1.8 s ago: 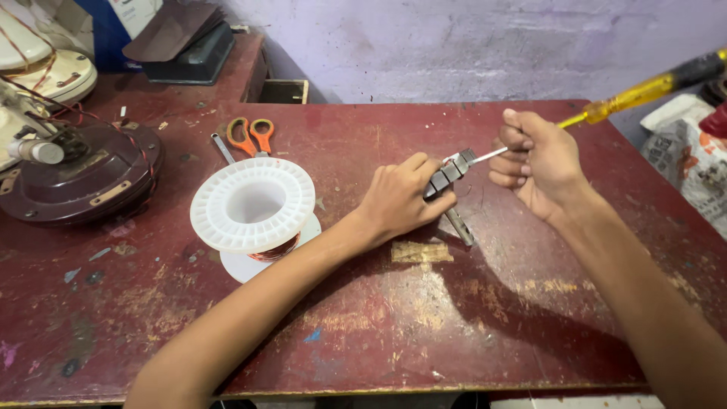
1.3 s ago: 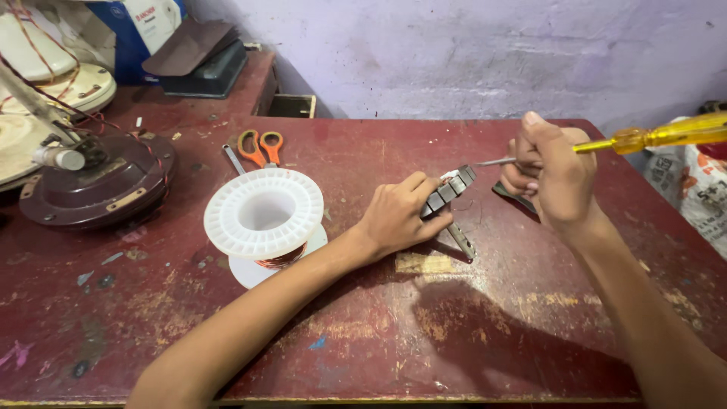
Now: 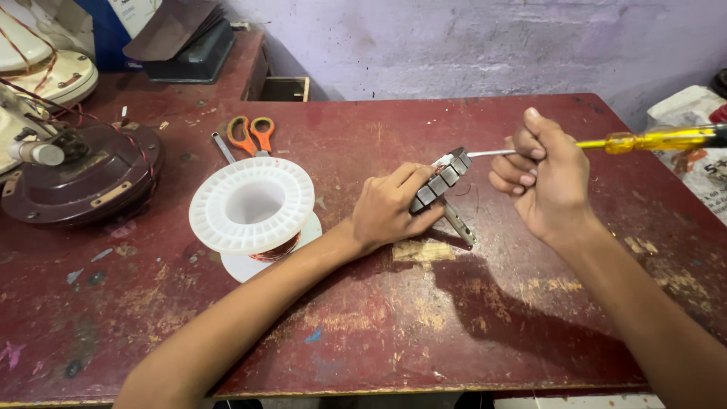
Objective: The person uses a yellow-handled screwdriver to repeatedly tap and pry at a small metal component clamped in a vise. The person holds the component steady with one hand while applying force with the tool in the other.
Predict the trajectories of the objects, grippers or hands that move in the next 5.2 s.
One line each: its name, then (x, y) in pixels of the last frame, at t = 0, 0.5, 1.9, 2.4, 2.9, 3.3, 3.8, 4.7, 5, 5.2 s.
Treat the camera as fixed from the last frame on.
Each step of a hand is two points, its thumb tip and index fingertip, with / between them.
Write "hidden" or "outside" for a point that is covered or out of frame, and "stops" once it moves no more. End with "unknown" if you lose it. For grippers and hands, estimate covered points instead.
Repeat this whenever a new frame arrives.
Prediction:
yellow-handled screwdriver: (619, 143) (601, 167) (592, 206) (582, 184) (635, 137) (609, 143) (602, 137) (597, 125) (566, 166) (621, 124)
right hand: (537, 108)/(546, 153) (513, 131)/(522, 181) (487, 142)/(527, 179) (462, 172)/(524, 180) (546, 109)/(558, 154) (521, 117)/(528, 163) (511, 122)/(523, 162) (507, 127)/(526, 152) (493, 139)/(502, 176) (525, 117)/(541, 150)

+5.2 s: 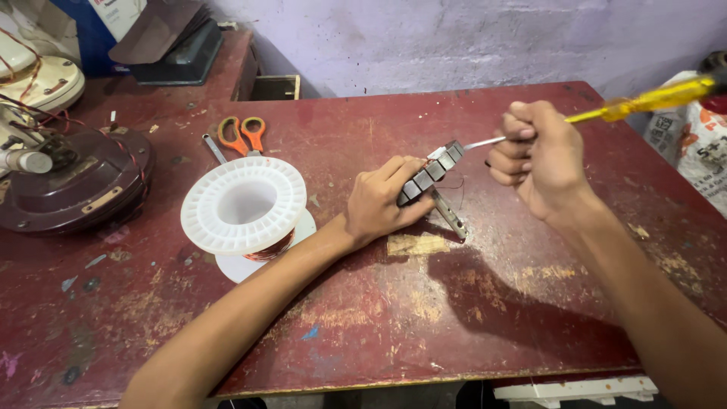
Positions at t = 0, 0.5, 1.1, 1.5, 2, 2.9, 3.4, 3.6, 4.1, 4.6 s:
yellow-handled screwdriver: (613, 110) (589, 109) (583, 104) (597, 118) (537, 176) (584, 129) (591, 172) (604, 165) (585, 157) (587, 131)
left hand: (433, 196)/(423, 165) (432, 198)/(427, 164) (432, 198)/(424, 163) (429, 197)/(424, 162) (430, 197)/(424, 163) (431, 197)/(427, 162) (454, 180)/(441, 143) (438, 188)/(441, 149) (443, 186)/(449, 143) (436, 186)/(446, 142)
right hand: (517, 106)/(534, 139) (497, 115)/(516, 143) (492, 117)/(512, 139) (504, 109)/(515, 144) (474, 130)/(484, 170) (501, 122)/(516, 152) (503, 142)/(494, 176) (522, 123)/(520, 166) (495, 132)/(506, 172) (489, 127)/(509, 162)

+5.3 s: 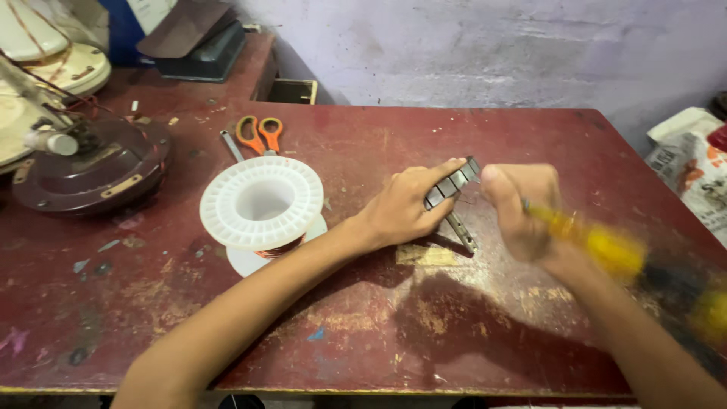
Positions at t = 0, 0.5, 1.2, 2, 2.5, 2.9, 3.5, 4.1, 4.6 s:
yellow-handled screwdriver: (566, 225) (594, 182) (604, 164) (605, 149) (527, 232) (602, 160) (628, 158) (525, 246) (565, 212)
right hand: (507, 169)/(516, 212) (508, 152)/(517, 188) (521, 145)/(533, 177) (514, 141)/(528, 174) (476, 173)/(486, 200) (499, 143)/(515, 180) (532, 137)/(542, 172) (467, 182)/(479, 205) (491, 158)/(493, 193)

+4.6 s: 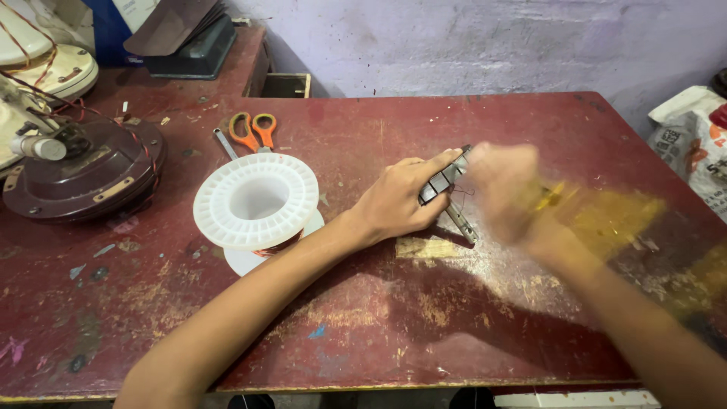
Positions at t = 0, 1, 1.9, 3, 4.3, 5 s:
yellow-handled screwdriver: (562, 201) (567, 209) (581, 255) (557, 241) (604, 190) (592, 176)
left hand: (443, 193)/(458, 144) (443, 196)/(459, 146) (441, 200)/(454, 151) (442, 204)/(456, 153) (450, 190)/(448, 170) (451, 189)/(451, 165)
right hand: (485, 147)/(489, 184) (488, 161)/(490, 198) (533, 168)/(519, 199) (466, 180)/(508, 194) (515, 173)/(502, 197) (497, 150)/(497, 162)

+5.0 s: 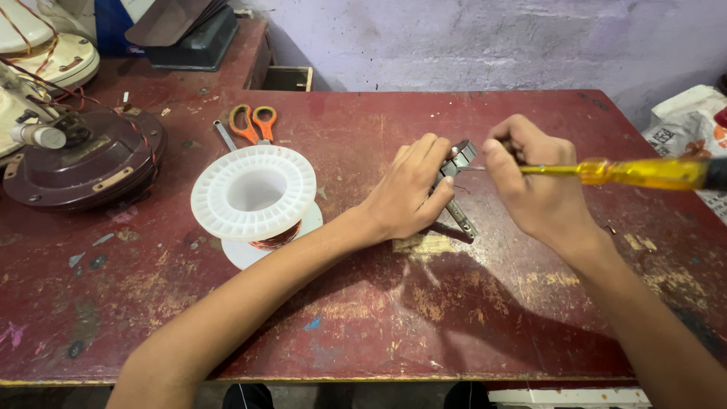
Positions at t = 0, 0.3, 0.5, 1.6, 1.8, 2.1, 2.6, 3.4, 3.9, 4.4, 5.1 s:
yellow-handled screwdriver: (593, 172) (565, 209) (577, 184) (559, 169) (647, 170) (600, 180) (582, 209) (585, 215) (582, 239) (564, 234) (573, 249)
left hand: (449, 183)/(450, 159) (451, 181)/(450, 158) (450, 183)/(453, 157) (449, 177)/(443, 158) (450, 178)/(443, 156) (450, 180)/(443, 158) (461, 167)/(444, 158) (459, 168)/(444, 160) (448, 172)/(442, 155) (448, 174)/(442, 156) (451, 178)/(446, 157)
right hand: (497, 143)/(497, 156) (475, 152)/(490, 180) (476, 148)/(494, 185) (481, 178)/(504, 210) (504, 146)/(525, 185) (493, 147)/(507, 177) (492, 158)/(503, 187) (493, 157)/(502, 190) (495, 166)/(503, 192) (479, 164)/(485, 189) (495, 170)/(500, 198)

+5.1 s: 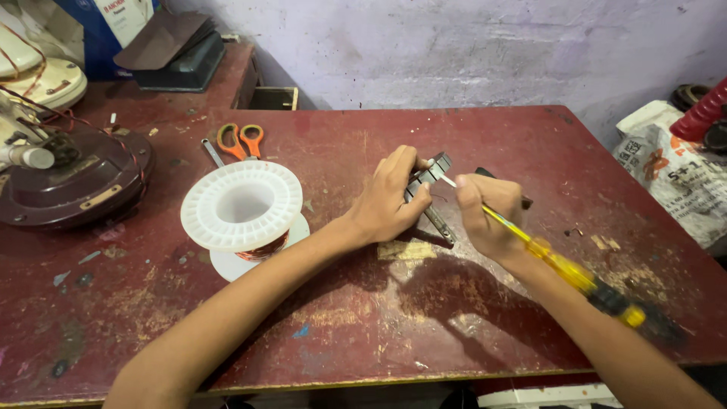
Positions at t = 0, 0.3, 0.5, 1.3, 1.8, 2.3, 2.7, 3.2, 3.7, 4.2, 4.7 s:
yellow-handled screwdriver: (538, 248) (552, 249) (553, 266) (551, 267) (551, 243) (523, 241) (548, 244) (544, 219) (546, 223) (537, 225) (509, 107)
left hand: (426, 188)/(421, 169) (440, 198)/(425, 139) (422, 201)/(432, 156) (433, 204)/(413, 173) (432, 194)/(440, 164) (430, 192)/(441, 165) (427, 192)/(431, 157) (429, 193)/(433, 163) stops
right hand: (464, 179)/(472, 205) (469, 186)/(477, 211) (487, 185)/(491, 212) (494, 181)/(495, 209) (473, 174)/(474, 207) (448, 176)/(454, 203) (471, 173)/(475, 210) (463, 170)/(464, 201) (465, 171)/(466, 204) (459, 170)/(465, 204) (440, 153)/(472, 173)

